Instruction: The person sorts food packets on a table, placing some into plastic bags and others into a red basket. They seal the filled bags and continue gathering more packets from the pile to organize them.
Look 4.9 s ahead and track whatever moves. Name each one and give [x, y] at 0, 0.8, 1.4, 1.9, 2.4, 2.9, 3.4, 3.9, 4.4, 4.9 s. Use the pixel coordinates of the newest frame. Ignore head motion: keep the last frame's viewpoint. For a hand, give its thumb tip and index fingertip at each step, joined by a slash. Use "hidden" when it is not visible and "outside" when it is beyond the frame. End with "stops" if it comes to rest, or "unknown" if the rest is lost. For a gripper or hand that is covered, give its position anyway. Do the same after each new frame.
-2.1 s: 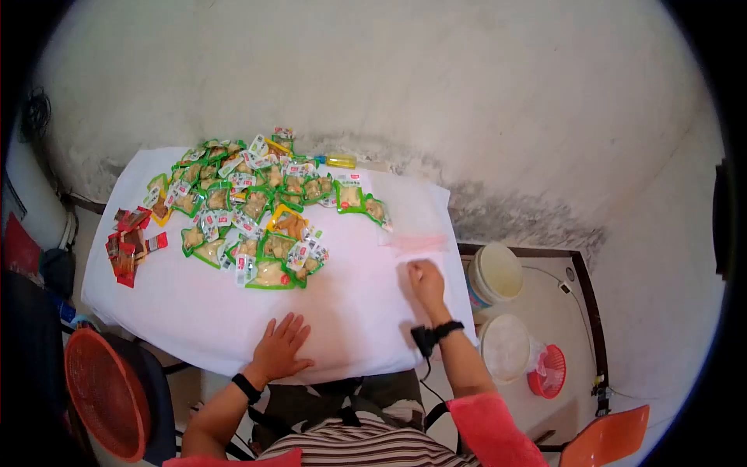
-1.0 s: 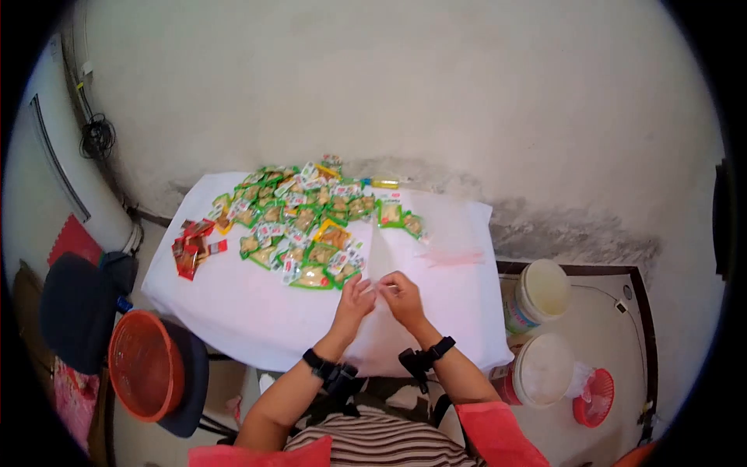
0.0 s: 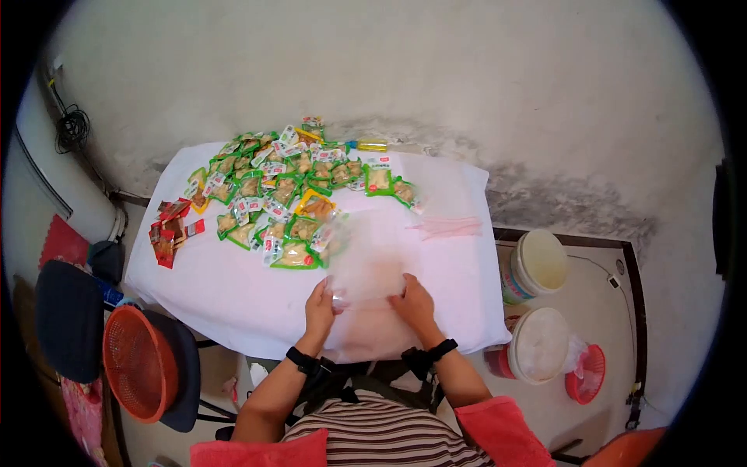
clear zip bag: [366, 257] [373, 265] [351, 281] [337, 274] [341, 277] [382, 255] [382, 260] [379, 258] [379, 257] [374, 247]
green packet of pale chunks: [405, 194] [405, 194] [401, 188] [334, 201] [342, 206] stops
left hand: [330, 287]/[331, 275] [323, 294]/[326, 283] [299, 315]/[305, 306] [305, 312]/[312, 306] [308, 308]/[314, 303] [346, 268]/[345, 263] [355, 286]/[344, 266] [356, 285]/[348, 270] [359, 284]/[351, 271] [356, 286]/[352, 276]
right hand: [392, 294]/[406, 271] [476, 187]/[476, 180] [395, 199]/[397, 176] [326, 203]/[338, 182] [371, 241]/[375, 240] [378, 299]/[382, 287] [384, 292]/[385, 292] [375, 296]/[379, 291] [367, 291]/[370, 285] [387, 279]/[383, 272]

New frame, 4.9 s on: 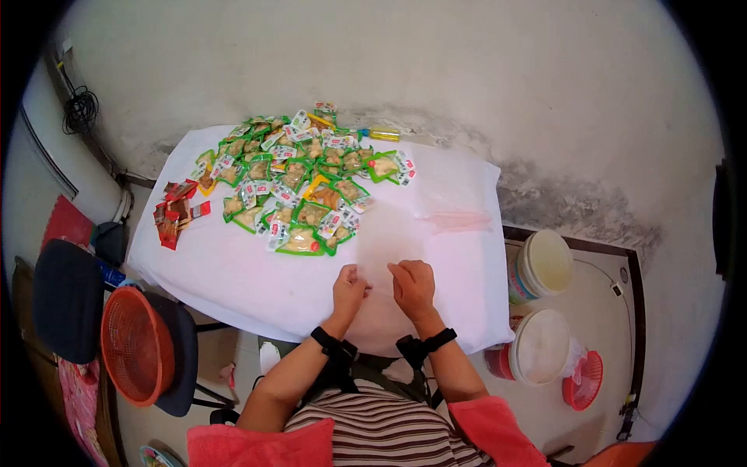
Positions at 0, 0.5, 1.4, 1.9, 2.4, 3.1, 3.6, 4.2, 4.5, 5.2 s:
clear zip bag: [383, 236] [344, 243] [239, 253] [235, 255] [243, 270] [255, 270] [241, 279] [239, 269] [244, 267] [247, 271]
green packet of pale chunks: [351, 194] [351, 194] [352, 193] [327, 292] [279, 274] [274, 276] [258, 286] [251, 266] [251, 249] [247, 244]
left hand: [362, 275]/[358, 264] [349, 290]/[341, 263] [252, 284]/[248, 269] [265, 283]/[262, 266] [277, 303]/[276, 287] [296, 309]/[289, 291] [275, 321]/[266, 304] [272, 286]/[262, 269] [268, 272]/[260, 249] [290, 319]/[281, 296]
right hand: [394, 269]/[392, 262] [365, 288]/[357, 280] [365, 207]/[359, 195] [346, 279]/[340, 275] [303, 284]/[303, 272] [305, 288]/[298, 279] [278, 298]/[270, 293] [286, 288]/[276, 278] [286, 287]/[276, 278] [290, 284]/[281, 273]

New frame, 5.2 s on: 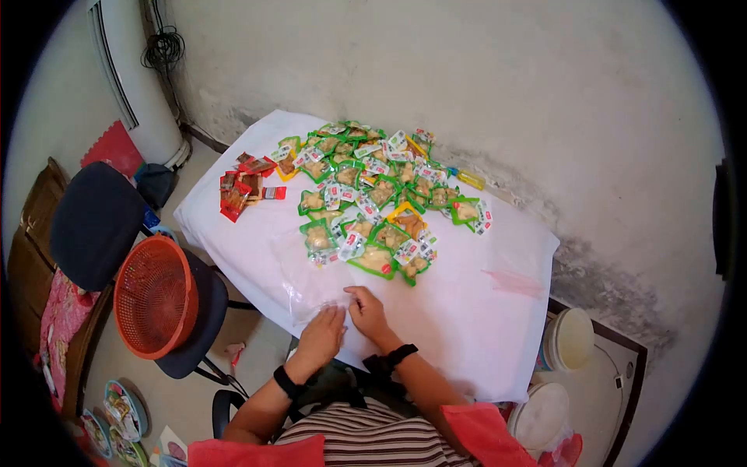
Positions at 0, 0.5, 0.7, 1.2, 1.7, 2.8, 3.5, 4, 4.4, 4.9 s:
clear zip bag: [313, 271] [314, 272] [311, 271] [325, 273] [329, 274] [323, 271] stops
green packet of pale strips: [370, 258] [366, 259] [372, 254] [401, 301] [362, 297] [302, 272] [295, 266] stops
yellow snack packet: [410, 223] [410, 223] [410, 223] [410, 223] [410, 223] [410, 223] [410, 223] [434, 227] [367, 321] [334, 289]
left hand: [341, 329]/[338, 305] [300, 313]/[296, 300] [294, 314]/[293, 308] [332, 317]/[331, 307] [346, 324]/[346, 309] [327, 324]/[329, 310] [334, 323]/[332, 316] [333, 315]/[331, 309] [332, 314]/[332, 305] [333, 318]/[338, 310]
right hand: [353, 297]/[348, 284] [357, 268]/[365, 247] [367, 259]/[367, 246] [413, 308]/[411, 304] [370, 311]/[366, 305] [324, 297]/[324, 295] [432, 234]/[443, 231] [451, 236]/[452, 228] [381, 313]/[380, 305] [348, 296]/[348, 281]

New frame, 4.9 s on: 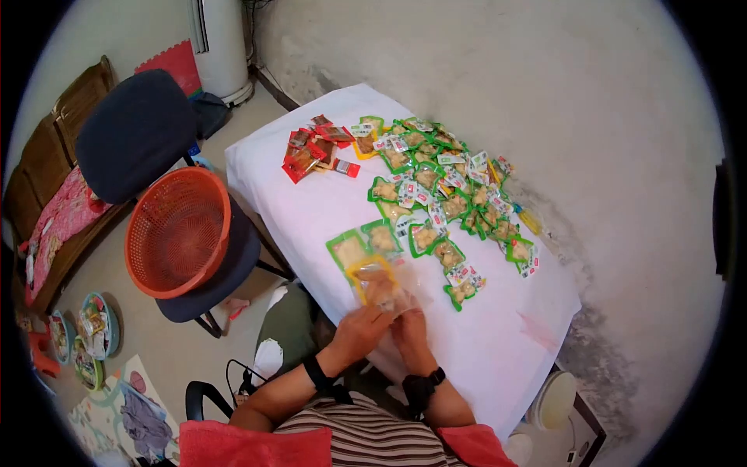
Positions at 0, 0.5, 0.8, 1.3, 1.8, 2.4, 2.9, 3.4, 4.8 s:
yellow snack packet: [379, 286] [358, 263] [355, 256] [351, 245] stops
yellow-edged snack packet: [494, 173] [494, 173] [494, 173] [494, 173] [494, 173] [494, 173] [488, 173] [443, 225] [443, 225]
left hand: [383, 320]/[391, 313] [383, 319]/[389, 312] [379, 315]/[386, 309] [389, 317]/[396, 296] [384, 309]/[393, 285] [385, 300]/[392, 277] [383, 302]/[389, 280] [383, 307]/[392, 282] [386, 298]/[394, 279]
right hand: [397, 299]/[399, 284] [379, 279]/[379, 269] [380, 274]/[378, 263] [448, 307]/[456, 298] [441, 285]/[452, 262] [458, 201]/[468, 188] [495, 169]/[507, 178] [465, 167]/[475, 161] [490, 223]/[488, 215]

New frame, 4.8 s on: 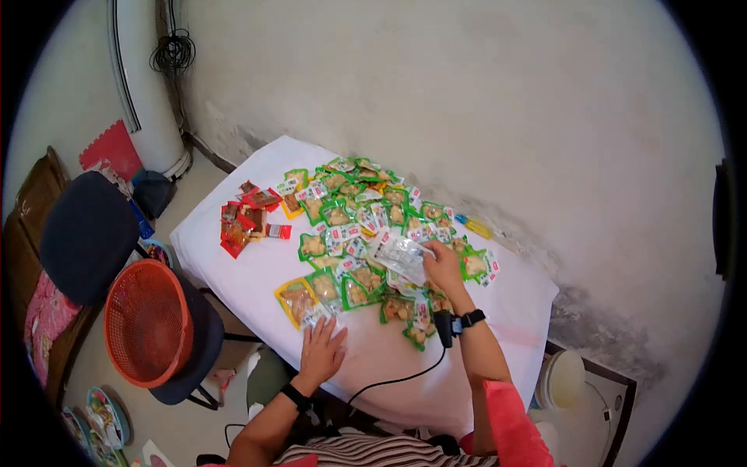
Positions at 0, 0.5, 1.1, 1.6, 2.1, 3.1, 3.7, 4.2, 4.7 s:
white and pink snack packet: [400, 255] [418, 354] [392, 386] [326, 320] [331, 314] [325, 298] stops
left hand: [343, 348]/[345, 329] [345, 355]/[346, 346] [348, 347]/[348, 334] [343, 349]/[348, 336] [343, 351]/[345, 340] [340, 352]/[342, 341] [334, 360]/[337, 348] stops
right hand: [426, 251]/[423, 243] [430, 356]/[444, 337] [410, 371]/[410, 372] [356, 331]/[353, 326] [356, 335]/[352, 329] [363, 348]/[356, 340] [442, 264]/[443, 262] [409, 280]/[407, 267] [377, 253]/[380, 248]

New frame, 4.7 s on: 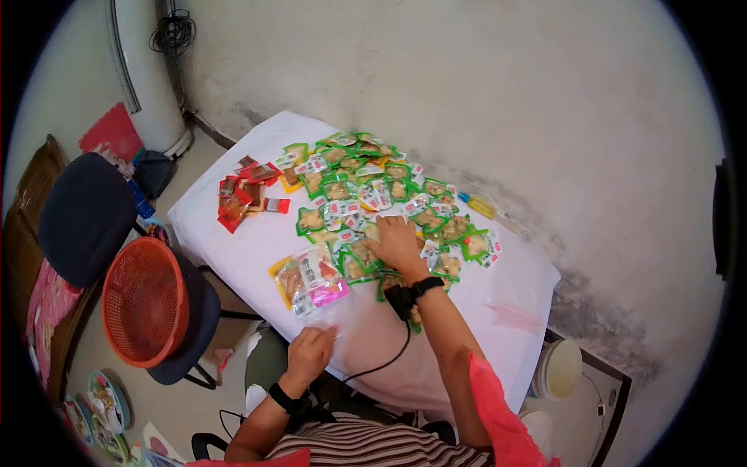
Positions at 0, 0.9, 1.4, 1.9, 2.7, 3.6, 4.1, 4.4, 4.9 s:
clear zip bag: [317, 292] [309, 294] [312, 294] [322, 296] [284, 224] [325, 299] [314, 297] [307, 292] [328, 313]
white and pink snack packet: [322, 274] [322, 274] [322, 274] [323, 279] [267, 206] [317, 274] [320, 273] [318, 275] [336, 306]
green packet of pale strips: hidden [359, 212] [384, 329] [392, 351] [439, 354] [443, 350] [424, 370] stops
left hand: [331, 337]/[335, 327] [326, 344]/[328, 335] [327, 340]/[330, 333] [306, 283]/[307, 280] [263, 173]/[260, 177] [326, 337]/[326, 331] [309, 348]/[308, 337] [285, 328]/[284, 323] [284, 286]/[285, 280]
right hand: [377, 228]/[380, 223] [367, 219]/[370, 215] [424, 315]/[425, 304] [415, 325]/[410, 326] [415, 329]/[409, 329] [442, 335]/[438, 328] [366, 340]/[359, 318] [351, 312]/[349, 306] [372, 285]/[373, 282]

